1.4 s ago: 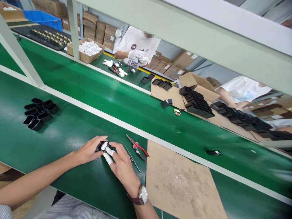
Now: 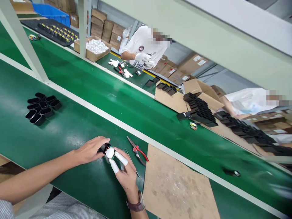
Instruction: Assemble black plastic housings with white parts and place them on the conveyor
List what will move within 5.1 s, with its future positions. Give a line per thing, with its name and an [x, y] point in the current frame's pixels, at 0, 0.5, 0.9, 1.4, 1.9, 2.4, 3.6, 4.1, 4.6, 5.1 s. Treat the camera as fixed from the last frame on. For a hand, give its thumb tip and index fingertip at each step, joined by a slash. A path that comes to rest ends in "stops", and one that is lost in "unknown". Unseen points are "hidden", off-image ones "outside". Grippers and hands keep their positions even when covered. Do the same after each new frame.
white insert part: [110, 153] [108, 150] [108, 150] [109, 149] [108, 149] [108, 151] [108, 150] [108, 149] [108, 149] [106, 148]
right hand: [114, 160]/[115, 152] [112, 159]/[113, 150] [112, 158]/[112, 149] [112, 157]/[113, 148] [112, 158]/[111, 148] [113, 162]/[113, 153] [112, 159]/[111, 150] [112, 157]/[109, 149] [112, 156]/[109, 150] [108, 156]/[106, 149]

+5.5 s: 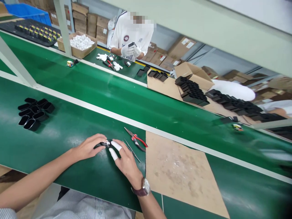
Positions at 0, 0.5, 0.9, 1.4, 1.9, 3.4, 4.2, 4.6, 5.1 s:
black plastic housing: [102, 145] [105, 143] [104, 143] [103, 143] [106, 143] [111, 144] [108, 135] [101, 139] [102, 131]
white insert part: [107, 144] [107, 142] [107, 142] [107, 142] [109, 142] hidden [107, 134] [105, 138] hidden
metal tweezers: [133, 152] [119, 148] [116, 145] [113, 144] [122, 142] [136, 150] stops
left hand: [104, 147]/[108, 142] [105, 146]/[108, 138] [104, 146]/[106, 133] [104, 146]/[107, 134] [105, 146]/[110, 143] [108, 138]/[108, 142] [106, 139]/[104, 131] [105, 142]/[106, 134] [99, 128]/[99, 127]
right hand: [114, 150]/[112, 142] [124, 154]/[119, 148] [123, 151]/[117, 151] [116, 146]/[114, 151] [128, 146]/[122, 140] [109, 147]/[115, 136] [109, 147]/[115, 134] [110, 144]/[107, 136] [117, 142]/[118, 133]

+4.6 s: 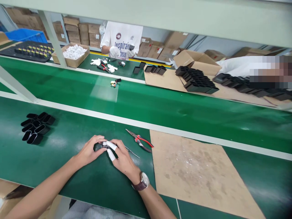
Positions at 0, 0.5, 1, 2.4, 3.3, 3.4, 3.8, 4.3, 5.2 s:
black plastic housing: [101, 146] [95, 136] [92, 130] [97, 152] [91, 154] [92, 154] [92, 153] [94, 152] [117, 108]
white insert part: [105, 144] hidden hidden [100, 150] [94, 152] [94, 152] [94, 152] [96, 150] [116, 107]
metal tweezers: [133, 153] [133, 153] [133, 153] [121, 147] [115, 149] [115, 150] [114, 149] [122, 143] [127, 146]
left hand: [105, 148]/[105, 140] [97, 135]/[97, 134] [93, 132]/[94, 131] [106, 154]/[109, 150] [105, 153]/[105, 140] [105, 153]/[105, 140] [105, 153]/[105, 141] [105, 156]/[107, 149] [104, 105]/[103, 102]
right hand: [110, 150]/[106, 142] [118, 147]/[117, 138] [118, 147]/[114, 141] [126, 152]/[122, 148] [118, 152]/[115, 154] [118, 153]/[115, 155] [117, 151]/[115, 155] [125, 145]/[122, 142] [108, 158]/[110, 155]

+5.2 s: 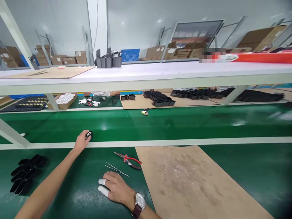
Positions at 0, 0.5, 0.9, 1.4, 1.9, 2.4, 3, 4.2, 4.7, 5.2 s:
black plastic housing: [89, 134] [82, 137] stops
white insert part: [88, 134] [81, 136] stops
metal tweezers: [117, 170] [117, 170] [117, 170] [117, 170] [117, 164] [116, 157] [118, 161] [117, 158] [124, 164] [124, 164]
black plastic housing: hidden hidden [35, 162] [90, 162] [90, 166] stops
white insert part: [23, 134] [23, 134] [23, 134] [23, 134] [23, 134] [23, 134] [23, 134] [23, 134] [23, 134] [96, 142]
left hand: [90, 135]/[90, 133] [73, 157]/[71, 161] [40, 163]/[39, 166] [91, 166]/[89, 164] [91, 169]/[89, 158] [92, 170]/[89, 158] [91, 169]/[90, 158] [85, 164]/[87, 165] [77, 148]/[73, 140] [98, 147]/[98, 136]
right hand: [99, 188]/[101, 184] [104, 182]/[98, 184] [101, 184]/[95, 182] [100, 185]/[95, 183] [122, 169]/[117, 167] [108, 167]/[104, 163] [122, 166]/[118, 166] [117, 160]/[116, 162] [107, 170]/[103, 169] [107, 167]/[109, 153]

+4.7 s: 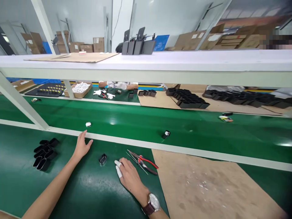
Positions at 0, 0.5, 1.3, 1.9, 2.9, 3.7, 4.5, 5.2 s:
metal tweezers: [137, 162] [137, 162] [137, 162] [137, 162] [137, 162] [137, 162] [126, 165] [120, 171]
black plastic housing: [103, 159] [103, 159] [103, 162] [103, 162] [104, 165] [105, 169] [109, 170] [107, 170]
white insert part: [89, 124] [117, 140] [119, 158] [95, 157] [65, 157] [86, 157] [96, 161] [91, 160]
left hand: [91, 139]/[87, 130] [112, 141]/[113, 131] [107, 168]/[108, 153] [106, 167]/[105, 151] [105, 169]/[106, 152] [107, 174]/[110, 154] [108, 173]/[111, 168] [108, 174]/[110, 159]
right hand: [121, 166]/[116, 164] [120, 163]/[124, 151] [119, 167]/[116, 158] [117, 166]/[116, 157] [111, 172]/[107, 156] [111, 175]/[106, 168] [131, 170]/[125, 164] [125, 175]/[122, 178]

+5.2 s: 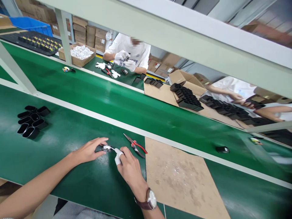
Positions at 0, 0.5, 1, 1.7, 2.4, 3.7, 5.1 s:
metal tweezers: [115, 150] [114, 150] [115, 149] [114, 150] [113, 149] [133, 155] [133, 155]
black plastic housing: [103, 148] [103, 149] [103, 149] [103, 149] [104, 149] [107, 142] [103, 146]
left hand: [104, 152]/[109, 139] [104, 151]/[108, 138] [104, 151]/[108, 139] [104, 151]/[108, 139] [104, 152]/[109, 139] [106, 138]/[106, 137] [106, 150]/[108, 140]
right hand: [122, 156]/[118, 157] [120, 155]/[115, 156] [121, 154]/[116, 155] [119, 153]/[116, 156] [119, 153]/[114, 155] [109, 151]/[113, 139] [112, 152]/[108, 147]

